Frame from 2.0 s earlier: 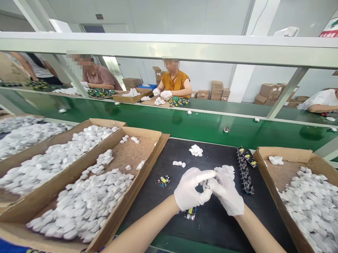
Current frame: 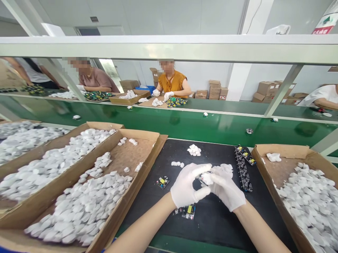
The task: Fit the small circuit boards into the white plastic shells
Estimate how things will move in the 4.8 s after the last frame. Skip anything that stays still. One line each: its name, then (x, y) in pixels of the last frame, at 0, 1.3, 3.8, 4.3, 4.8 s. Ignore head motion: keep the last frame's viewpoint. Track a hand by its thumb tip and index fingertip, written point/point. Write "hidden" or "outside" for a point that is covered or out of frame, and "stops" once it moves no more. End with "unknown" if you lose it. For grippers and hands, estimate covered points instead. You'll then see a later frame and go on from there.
white plastic shell: (207, 179) (204, 176) (201, 187) (206, 180) hidden
left hand: (208, 184)/(211, 168) (204, 176)/(211, 169) (204, 176)/(209, 171) (206, 184)/(208, 167) (210, 186)/(213, 174)
right hand: (208, 175)/(206, 175) (202, 178)/(202, 183) (205, 177)/(202, 190) (203, 177)/(203, 189) unknown

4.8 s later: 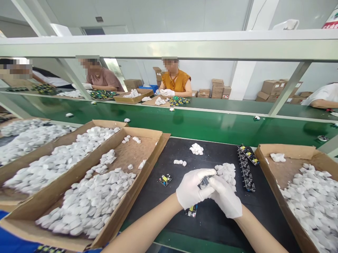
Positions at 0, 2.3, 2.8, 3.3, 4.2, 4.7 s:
small black circuit board: (205, 182) (207, 177) (207, 177) (205, 175) (208, 175) (208, 185)
white plastic shell: hidden (209, 176) (210, 177) (209, 176) (206, 176) (204, 186)
left hand: (213, 185)/(215, 173) (206, 177)/(212, 164) (213, 188)/(212, 167) (211, 181)/(212, 162) (214, 184)/(211, 161) (217, 194)/(219, 182)

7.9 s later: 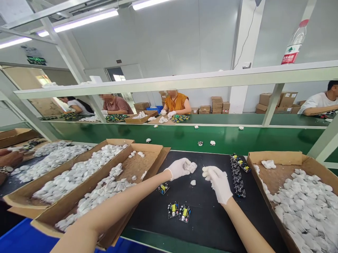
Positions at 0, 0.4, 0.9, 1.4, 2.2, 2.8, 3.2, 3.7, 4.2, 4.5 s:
white plastic shell: (193, 183) (193, 183) (195, 188) (193, 189) hidden hidden (189, 184) (192, 185) (187, 184) (186, 187)
small circuit board with yellow transformer: (185, 214) (185, 214) (185, 214) (185, 214) (185, 214) (185, 214) (185, 214) (185, 214) (186, 200) (182, 194)
right hand: (208, 169)/(203, 170) (194, 190)/(191, 179) (194, 186)/(192, 184) (192, 188)/(189, 187) (191, 187)/(190, 181) (191, 180)/(188, 182) (189, 182)/(187, 182) (190, 183)/(190, 180) (185, 186)/(186, 179) (184, 189)/(183, 187)

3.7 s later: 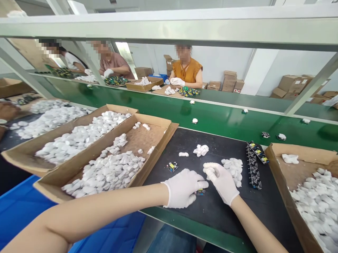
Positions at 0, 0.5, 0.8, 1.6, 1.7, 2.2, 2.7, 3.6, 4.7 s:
white plastic shell: (208, 171) (204, 171) (203, 174) (201, 184) (201, 184) (201, 184) (200, 183) (202, 181) hidden
small circuit board with yellow transformer: (200, 191) (199, 184) (197, 179) (198, 181) (199, 181) (197, 181) (197, 180) (198, 180) (199, 185)
left hand: (196, 201)/(206, 188) (195, 190)/(201, 176) (196, 186)/(198, 174) (198, 187)/(199, 177) (198, 188)/(200, 177) (201, 189)/(197, 176) (202, 190)/(198, 175) (202, 187)/(195, 177) (202, 193)/(196, 185)
right hand: (206, 169)/(205, 164) (202, 173)/(202, 164) (201, 175)/(198, 172) (198, 181)/(192, 176) (198, 180)/(193, 177) (201, 175)/(194, 176) (203, 174)/(192, 170) (197, 179)/(193, 167) (198, 180)/(192, 182)

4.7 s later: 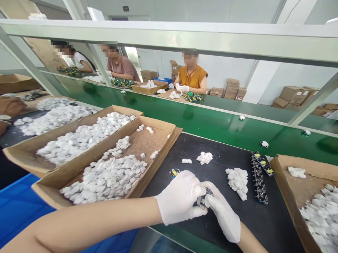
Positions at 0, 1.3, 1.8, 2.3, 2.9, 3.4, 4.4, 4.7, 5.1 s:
white plastic shell: hidden hidden hidden (208, 201) (207, 202) (208, 202) (207, 193) (208, 196) (207, 197)
left hand: (207, 207)/(201, 197) (209, 209)/(202, 194) (207, 205)/(204, 191) (206, 212)/(202, 195) (208, 211)/(204, 193) (207, 209)/(206, 193) (205, 200)/(212, 185) (207, 209)/(212, 189) (206, 206)/(213, 189)

